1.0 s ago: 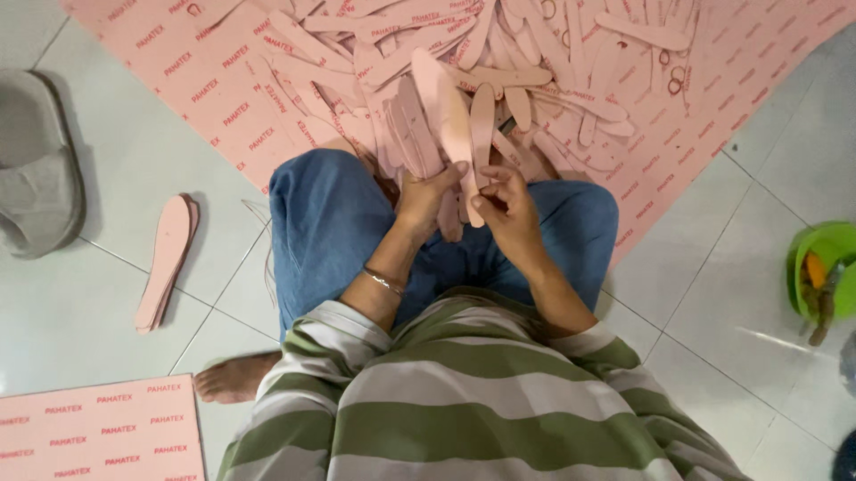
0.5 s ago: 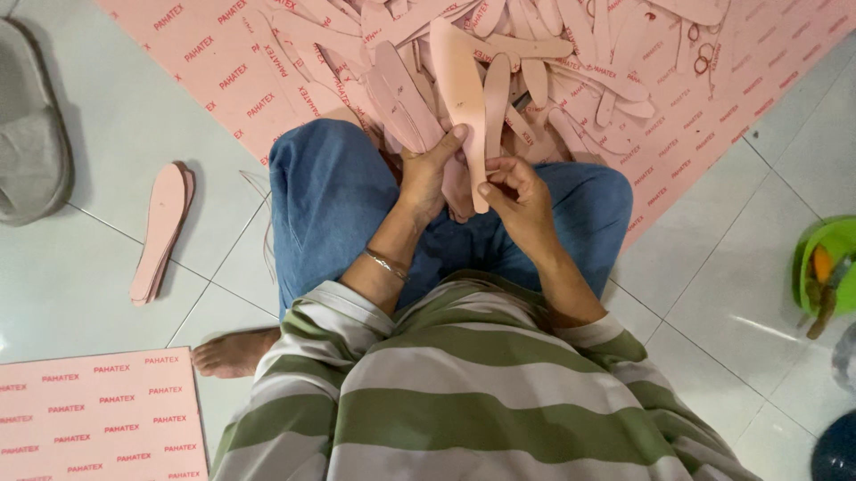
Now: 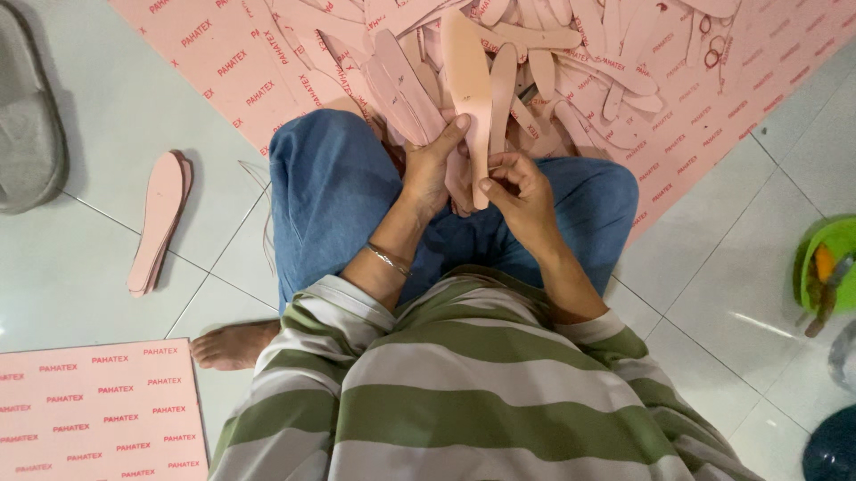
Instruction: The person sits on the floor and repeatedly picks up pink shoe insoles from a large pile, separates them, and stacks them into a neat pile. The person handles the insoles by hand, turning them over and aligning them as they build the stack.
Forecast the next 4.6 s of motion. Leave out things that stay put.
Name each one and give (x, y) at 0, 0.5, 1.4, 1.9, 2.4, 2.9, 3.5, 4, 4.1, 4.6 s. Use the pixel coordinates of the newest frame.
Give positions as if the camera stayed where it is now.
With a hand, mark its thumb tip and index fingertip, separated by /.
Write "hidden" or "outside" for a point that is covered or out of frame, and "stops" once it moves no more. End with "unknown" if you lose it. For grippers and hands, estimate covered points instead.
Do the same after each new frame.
bundle of pink insoles: (412, 107) (409, 107) (379, 128) (383, 126) (388, 123) (386, 123) (385, 125) (408, 111) stops
plain pink insole: (471, 104) (471, 107) (423, 112) (426, 113) (429, 111) (428, 112) (428, 115) (472, 107) stops
pink insole with red lettering: (502, 96) (502, 96) (512, 97) (496, 115) (496, 115) (496, 115) (498, 106) (515, 83) (517, 82) (510, 87)
left hand: (464, 119)/(463, 114) (464, 117)/(463, 113) (418, 112)/(417, 109) (422, 112)/(419, 110) (425, 114)/(419, 112) (426, 114)/(421, 113) (426, 116)/(418, 116) (461, 115)/(456, 108) (464, 119)/(468, 111) (467, 117)/(463, 112)
right hand: (482, 180)/(485, 164) (479, 184)/(483, 167) (491, 154)/(497, 132) (534, 136)/(556, 106) unknown

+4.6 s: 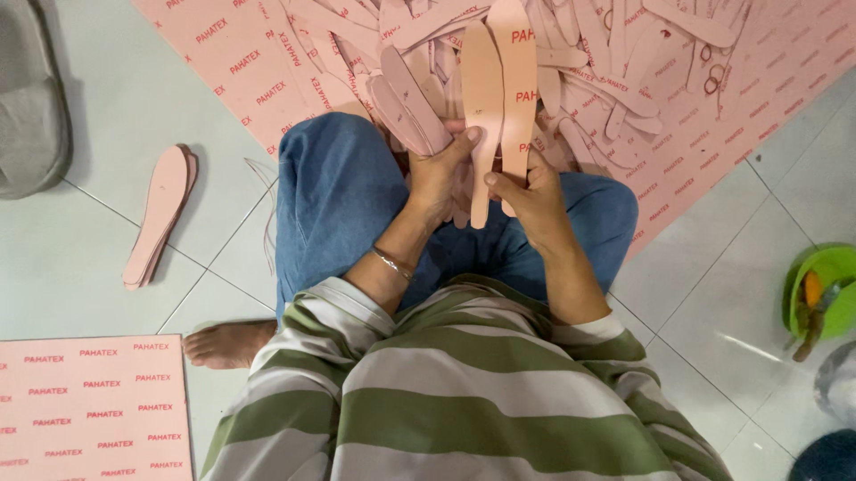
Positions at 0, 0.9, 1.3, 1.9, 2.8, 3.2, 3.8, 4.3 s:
bundle of pink insoles: (419, 120) (481, 146) (481, 146) (466, 143) (472, 145) (471, 147) (479, 157) (495, 164)
pink insole with red lettering: hidden (517, 152) (515, 169) (491, 140) (504, 134) (535, 132) (566, 163) (587, 215)
left hand: (474, 130)/(470, 125) (486, 158)/(518, 155) (499, 165)/(530, 164) (440, 120)/(503, 125) (438, 115)/(503, 115) (450, 114)/(508, 133) (473, 123)/(499, 136) (492, 150)/(506, 145)
right hand: (490, 176)/(494, 158) (516, 153)/(523, 141) (555, 164)/(537, 134) (493, 181)/(509, 133) (496, 194)/(494, 156) (528, 190)/(525, 153) (604, 234)/(617, 197) (492, 206)/(520, 178)

